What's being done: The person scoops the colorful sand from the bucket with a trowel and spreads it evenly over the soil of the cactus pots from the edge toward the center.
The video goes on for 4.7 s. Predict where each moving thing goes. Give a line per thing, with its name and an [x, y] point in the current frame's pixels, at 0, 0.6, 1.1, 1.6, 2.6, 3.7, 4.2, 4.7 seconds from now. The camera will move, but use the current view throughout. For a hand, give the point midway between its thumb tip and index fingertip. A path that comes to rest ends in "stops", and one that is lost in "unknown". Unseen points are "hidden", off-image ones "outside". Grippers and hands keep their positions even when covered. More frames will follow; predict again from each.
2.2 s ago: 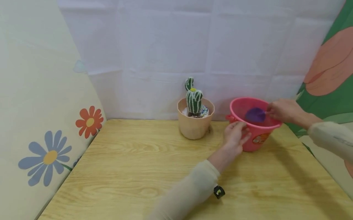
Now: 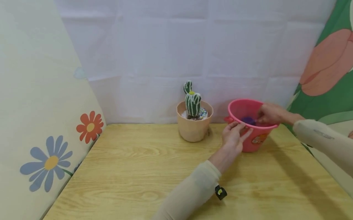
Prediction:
purple trowel with pink handle: [252, 121] [251, 122] [253, 122] [255, 123] [256, 121] [259, 117] stops
left hand: [230, 122] [230, 122] [230, 122] [229, 122] [230, 121] [231, 122] [226, 125] [196, 114]
right hand: [245, 122] [244, 123] [246, 124] [249, 123] [252, 119] [256, 115] stops

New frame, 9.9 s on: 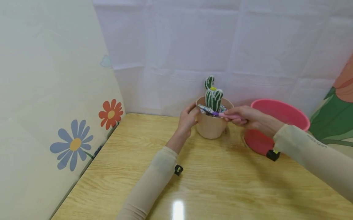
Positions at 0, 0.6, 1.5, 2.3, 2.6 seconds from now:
purple trowel with pink handle: [216, 114] [214, 112] [222, 108] [243, 108] [253, 105]
left hand: [187, 105] [186, 105] [186, 103] [190, 101] [201, 106]
right hand: [211, 115] [212, 113] [221, 110] [239, 110] [246, 107]

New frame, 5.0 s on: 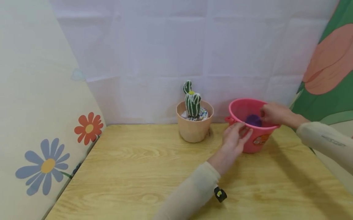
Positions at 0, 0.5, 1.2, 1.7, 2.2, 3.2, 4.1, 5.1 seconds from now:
purple trowel with pink handle: [256, 120] [255, 119] [251, 121] [253, 121] [255, 119] [264, 114] [260, 117] [255, 111]
left hand: [231, 122] [231, 121] [231, 121] [230, 121] [231, 121] [231, 128] [195, 120] [165, 107]
right hand: [250, 119] [249, 118] [246, 122] [246, 120] [251, 118] [261, 116] [259, 119] [254, 113]

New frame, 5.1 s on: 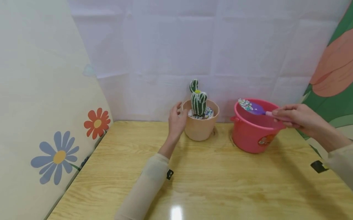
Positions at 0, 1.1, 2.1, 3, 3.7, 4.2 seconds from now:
purple trowel with pink handle: [261, 111] [232, 113] [202, 114] [195, 108] [212, 108] [236, 109]
right hand: [259, 113] [231, 113] [198, 117] [191, 110] [209, 112] [234, 111]

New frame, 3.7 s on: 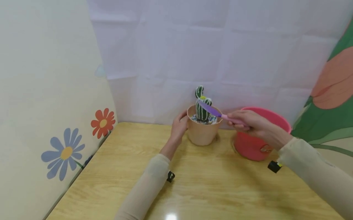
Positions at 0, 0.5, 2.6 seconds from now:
purple trowel with pink handle: [217, 114] [241, 115] [260, 130]
right hand: [214, 117] [238, 118] [253, 129]

